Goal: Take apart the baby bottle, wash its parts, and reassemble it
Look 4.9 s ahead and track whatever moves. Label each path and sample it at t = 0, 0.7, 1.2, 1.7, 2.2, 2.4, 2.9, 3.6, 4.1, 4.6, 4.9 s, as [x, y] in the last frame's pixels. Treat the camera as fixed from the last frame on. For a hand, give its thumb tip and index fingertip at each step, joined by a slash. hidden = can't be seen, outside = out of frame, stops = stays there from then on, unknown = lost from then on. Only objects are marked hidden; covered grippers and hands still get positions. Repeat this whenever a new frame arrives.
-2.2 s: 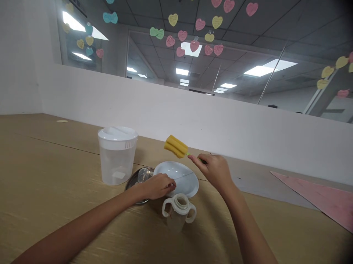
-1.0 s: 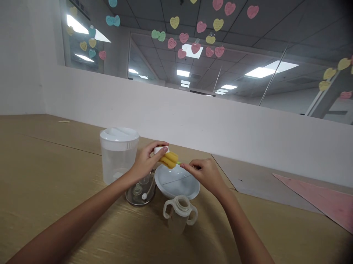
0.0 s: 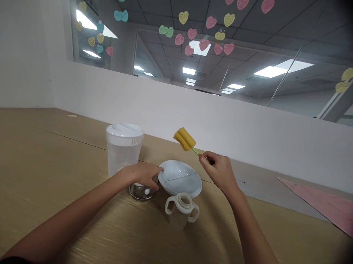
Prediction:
yellow sponge brush with green handle: [192, 148] [196, 145] [194, 146] [199, 142] [214, 130] [210, 126] [186, 156] [180, 163] [180, 168] [181, 164] [193, 162]
clear baby bottle with white handles: [181, 211] [181, 211] [181, 211] [181, 211] [183, 218] [185, 194] [155, 153] [161, 156] [164, 169] [159, 154] [150, 151]
white screw collar ring: [145, 175] [141, 183] [140, 186] stops
left hand: [156, 191]/[163, 174] [142, 178]/[145, 180] [139, 181]/[143, 183] [160, 190]/[169, 176] [187, 227]/[191, 202] [188, 201]/[188, 179] [169, 161]/[167, 145] [164, 163]/[174, 153] [168, 172]/[178, 162] [164, 158]/[173, 154] [159, 156]/[166, 150]
right hand: [201, 156]/[203, 165] [207, 157]/[202, 161] [205, 157]/[202, 162] [209, 154]/[204, 159] [220, 152]/[216, 142] [219, 149]/[214, 142] [207, 156]/[204, 156] [200, 157]/[199, 157] [191, 159]/[190, 159] [200, 158]/[198, 159] [212, 157]/[211, 159]

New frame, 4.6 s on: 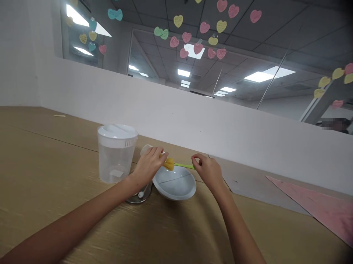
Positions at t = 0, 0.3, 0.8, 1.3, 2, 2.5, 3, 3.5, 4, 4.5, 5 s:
yellow sponge brush with green handle: [175, 165] [188, 163] [197, 171] [199, 191] [198, 200] stops
clear baby bottle with white handles: [153, 155] [145, 152] [174, 202] [174, 222] stops
clear straw with disc and white weight: [144, 190] [144, 190] [144, 190] [144, 190] [145, 187] [142, 191] [156, 166] [165, 169] [164, 172] [167, 171] [169, 172]
thin wire straw brush: [175, 178] [175, 178] [175, 178] [175, 178] [175, 178] [175, 181] [174, 174] [175, 170] [195, 166] [179, 177] [180, 179]
left hand: [158, 159]/[168, 155] [153, 158]/[161, 152] [183, 208]/[189, 177] [176, 231]/[191, 208] [145, 179]/[143, 184] [148, 180]/[149, 184] [157, 165]/[156, 165] [168, 167]/[169, 163] [169, 168]/[170, 168] [169, 169]/[170, 170] [170, 171]/[172, 172]
right hand: [194, 159]/[192, 160] [206, 158]/[205, 160] [204, 174]/[205, 176] [199, 198]/[200, 196] [190, 174]/[189, 172] [189, 175]/[188, 176] [185, 161]/[184, 161] [170, 169]/[169, 173] [224, 154]/[215, 168] [206, 189]/[198, 199] [197, 193]/[193, 201]

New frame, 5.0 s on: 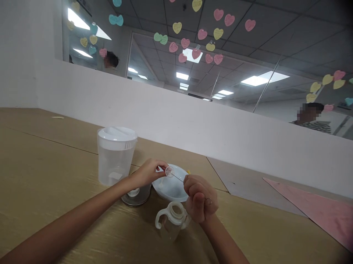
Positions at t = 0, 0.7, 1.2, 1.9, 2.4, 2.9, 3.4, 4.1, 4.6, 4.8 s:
clear straw with disc and white weight: [168, 173] [167, 172] [168, 174] [174, 178] [172, 176] [172, 177] [174, 181] [175, 180] [174, 174] [170, 175]
thin wire straw brush: [179, 179] [181, 177] [180, 177] [185, 182] [176, 164] [174, 163] [177, 170] [182, 171] [179, 169] [171, 171]
left hand: [169, 173]/[171, 173] [168, 171]/[170, 171] [170, 173]/[172, 173] [180, 179]/[181, 182] [174, 177]/[174, 183] [173, 177]/[175, 185] [175, 182]/[176, 190] [175, 181]/[176, 189] [176, 174]/[177, 180] [174, 171]/[178, 175]
right hand: [195, 193]/[191, 202] [196, 189]/[194, 199] [194, 189]/[192, 198] [182, 180]/[177, 189] [186, 171]/[183, 161] [183, 163]/[180, 148] [183, 161]/[179, 152] [188, 163]/[183, 158] [180, 165]/[176, 166] [175, 168]/[170, 166]

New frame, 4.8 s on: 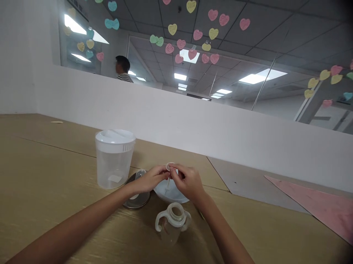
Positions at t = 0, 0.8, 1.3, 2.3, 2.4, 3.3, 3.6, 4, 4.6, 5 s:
white screw collar ring: [131, 191] [131, 191] [131, 191] [131, 191] [131, 191] [131, 191] [131, 192] [132, 193] [132, 193] [141, 179]
clear straw with disc and white weight: [169, 176] [173, 177] [172, 178] [170, 177] [168, 181] [170, 172] [174, 175] [179, 187] [176, 212] [175, 214]
thin wire straw brush: [169, 172] [174, 171] [177, 170] [184, 166] [189, 162] [182, 172] [167, 184] stops
left hand: [173, 172]/[177, 176] [173, 175]/[174, 180] [176, 178]/[176, 183] [171, 179]/[171, 184] [170, 180]/[170, 184] [173, 171]/[175, 174] [177, 174]/[181, 176] [178, 189]/[179, 194] [136, 183]/[139, 184] [140, 173]/[141, 175]
right hand: [174, 169]/[168, 167] [178, 174]/[176, 176] [184, 164]/[181, 164] [206, 157]/[204, 159] [218, 155]/[215, 158] [194, 169]/[191, 172] [186, 163]/[183, 171] [174, 181]/[183, 186] [177, 213]/[179, 199] [173, 204]/[172, 183]

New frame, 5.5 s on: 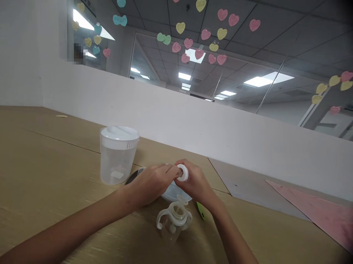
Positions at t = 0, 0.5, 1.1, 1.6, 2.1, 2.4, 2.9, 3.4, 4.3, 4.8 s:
white screw collar ring: [183, 173] [193, 178] [185, 175] [186, 177] [183, 200] [178, 206] [178, 207] [179, 207] [178, 207] [178, 211]
clear silicone nipple: [180, 173] [187, 177] [183, 175] [185, 170] [184, 190] [179, 196] [179, 198] [180, 199] [180, 199] hidden
left hand: [174, 176]/[175, 177] [178, 180]/[183, 180] [178, 185]/[185, 181] [180, 218]/[178, 195] [174, 226]/[169, 210] [172, 224]/[171, 206] [172, 224]/[173, 205] [174, 224]/[176, 207] [175, 221]/[173, 208] [173, 222]/[172, 209]
right hand: [177, 177]/[174, 170] [182, 185]/[179, 173] [178, 178]/[178, 174] [179, 178]/[179, 178] [177, 195]/[175, 195] [180, 200]/[176, 195] [180, 201]/[180, 198] [185, 200]/[179, 202] [177, 211]/[177, 194] [174, 205]/[178, 209]

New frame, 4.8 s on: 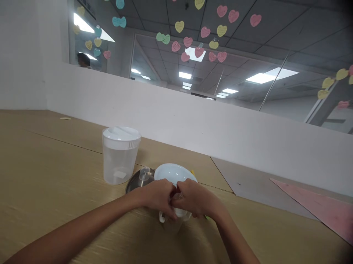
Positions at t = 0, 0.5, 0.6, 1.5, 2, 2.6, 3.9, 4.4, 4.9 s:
clear dome bottle cap: [145, 175] [150, 170] [147, 170] [184, 185] [180, 194] stops
left hand: [175, 221]/[174, 208] [157, 168]/[159, 167] [150, 171]/[151, 170] [179, 193]/[191, 166] [174, 199]/[187, 177] [176, 200]/[187, 179] [177, 222]/[182, 191] [176, 223]/[180, 193] [176, 221]/[180, 193]
right hand: [176, 204]/[180, 208] [169, 202]/[179, 198] [168, 202]/[179, 197] [181, 201]/[179, 174] [180, 210]/[174, 190] [180, 212]/[174, 191] [180, 212]/[169, 193] [181, 213]/[169, 194] [181, 214]/[170, 196]

